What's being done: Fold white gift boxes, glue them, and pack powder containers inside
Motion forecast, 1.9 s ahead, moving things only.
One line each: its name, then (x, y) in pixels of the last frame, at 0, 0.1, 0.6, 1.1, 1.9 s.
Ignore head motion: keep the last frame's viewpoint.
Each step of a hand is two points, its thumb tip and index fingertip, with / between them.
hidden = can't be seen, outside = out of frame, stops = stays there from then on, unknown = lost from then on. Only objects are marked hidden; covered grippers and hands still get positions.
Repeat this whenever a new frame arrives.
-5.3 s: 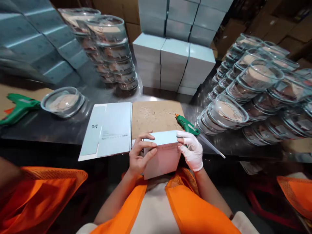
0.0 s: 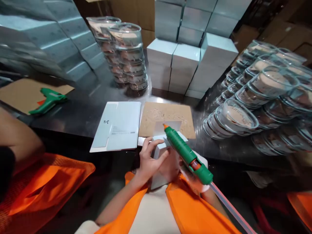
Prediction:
green hot glue gun: hidden (181, 154) (199, 141) (191, 130) (193, 131)
left hand: (166, 150)/(163, 144) (165, 150)/(162, 145) (159, 152)/(155, 146) (157, 155)/(153, 148) (149, 150)/(146, 148)

